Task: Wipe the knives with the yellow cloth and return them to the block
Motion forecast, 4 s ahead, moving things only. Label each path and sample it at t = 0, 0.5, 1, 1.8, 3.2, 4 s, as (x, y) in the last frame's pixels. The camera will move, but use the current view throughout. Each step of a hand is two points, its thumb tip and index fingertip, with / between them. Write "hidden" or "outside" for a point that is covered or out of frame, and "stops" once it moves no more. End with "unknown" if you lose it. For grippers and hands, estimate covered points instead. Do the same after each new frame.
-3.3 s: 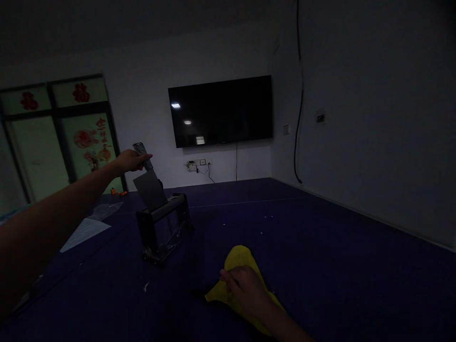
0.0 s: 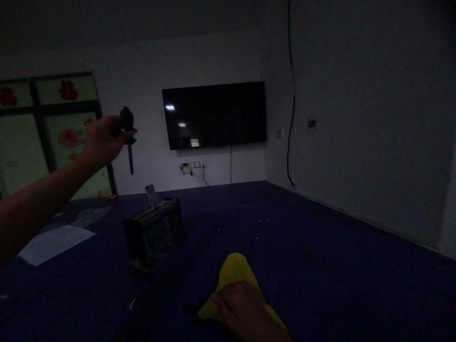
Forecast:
honing steel with black handle: (129, 143) (193, 269) (208, 276) (211, 261) (205, 271) (201, 268)
yellow cloth with dark edging: (237, 282) (237, 282) (237, 282) (237, 282) (244, 307) (242, 307)
left hand: (136, 134)/(129, 125) (209, 339)/(215, 331) (223, 336)/(236, 330) (216, 311)/(224, 314) (204, 292)/(214, 321) (202, 292)/(213, 323)

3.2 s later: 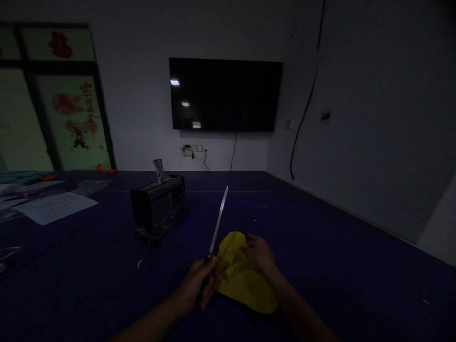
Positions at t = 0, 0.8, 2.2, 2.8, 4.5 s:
honing steel with black handle: (214, 239) (211, 237) (220, 242) (221, 242) (225, 244)
yellow cloth with dark edging: (242, 273) (244, 271) hidden (234, 290) (234, 293)
left hand: (213, 255)/(220, 279) (211, 255)/(219, 280) (219, 264)/(223, 289) (220, 264)/(223, 289) (223, 269)/(224, 291)
right hand: (242, 247)/(244, 237) (245, 232)/(239, 236) unknown

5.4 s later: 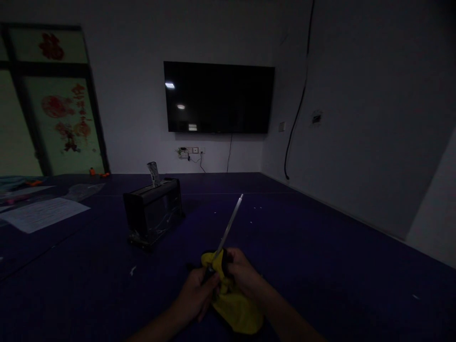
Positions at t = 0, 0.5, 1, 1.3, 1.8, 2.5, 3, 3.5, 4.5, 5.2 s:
left hand: (218, 272)/(218, 289) (212, 273)/(214, 273) (216, 274)/(216, 281) (218, 275)/(214, 287) (221, 284)/(217, 293) (221, 283)/(219, 292) (220, 283)/(215, 296) (219, 282)/(215, 294) (221, 283)/(217, 294) (222, 282)/(215, 300)

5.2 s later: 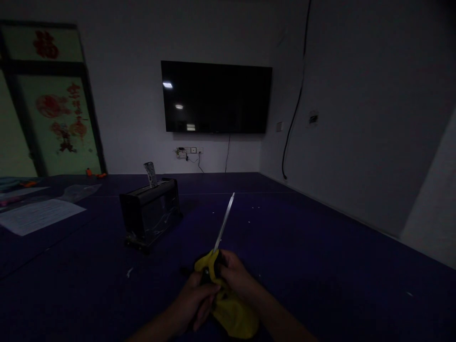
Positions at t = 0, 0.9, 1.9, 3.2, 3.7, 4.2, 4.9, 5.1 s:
honing steel with black handle: (217, 245) (220, 252) (219, 248) (220, 252) (224, 254) (221, 254) (226, 254) (226, 256)
yellow cloth with dark edging: (228, 301) (231, 292) (232, 294) (232, 289) (236, 280) (231, 283) (236, 277) (237, 272)
left hand: (219, 283)/(212, 301) (223, 285)/(213, 307) (223, 283)/(215, 303) (223, 285)/(215, 305) (224, 289)/(217, 304) (224, 288)/(216, 305) (227, 285)/(219, 301) (227, 289)/(219, 305)
right hand: (207, 266)/(204, 264) (220, 249)/(220, 247) (216, 254)/(215, 253) (221, 248)/(220, 245) (230, 239)/(230, 234) (224, 243)/(223, 240) (232, 235)/(232, 232) (237, 232)/(237, 229)

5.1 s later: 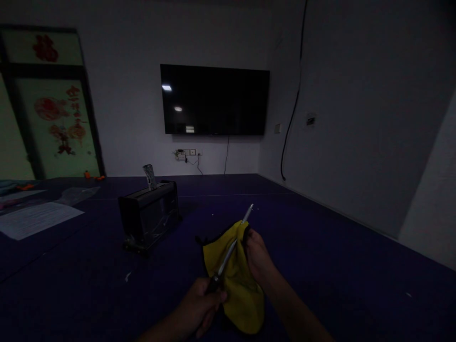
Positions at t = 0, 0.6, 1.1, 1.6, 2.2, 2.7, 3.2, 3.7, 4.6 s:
honing steel with black handle: (225, 258) (228, 260) (224, 259) (230, 259) (236, 263) (228, 260) (237, 263) (239, 264) (229, 259)
yellow cloth with dark edging: (237, 275) (238, 271) (234, 277) (241, 269) (251, 258) (238, 268) (255, 259) (258, 264) (243, 269)
left hand: (227, 291)/(219, 308) (226, 294)/(219, 309) (226, 292)/(218, 304) (229, 296)/(222, 302) (234, 302)/(221, 311) (231, 295)/(219, 312) (234, 301)/(221, 313) (237, 302)/(223, 311) (227, 297)/(213, 313)
right hand: (236, 234)/(236, 231) (242, 230)/(241, 228) (234, 233)/(233, 234) (246, 227)/(247, 228) (259, 221)/(258, 223) (242, 229)/(241, 231) (263, 222)/(260, 222) (266, 220)/(264, 222) (243, 229)/(243, 230)

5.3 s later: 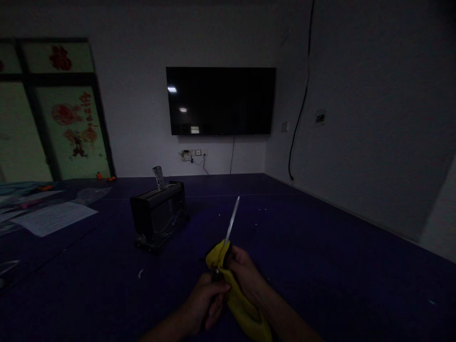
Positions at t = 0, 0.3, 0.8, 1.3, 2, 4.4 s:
honing steel with black handle: (224, 249) (223, 249) (223, 245) (219, 243) (234, 254) (107, 146)
left hand: (229, 284)/(217, 306) (228, 283)/(218, 306) (228, 280)/(218, 306) (226, 274)/(221, 298) (235, 290)/(231, 302) (95, 124)/(99, 137)
right hand: (219, 258)/(216, 252) (218, 261)/(217, 257) (221, 257)/(221, 257) (226, 255)/(228, 258) (237, 238)/(228, 243) (216, 269)/(212, 282)

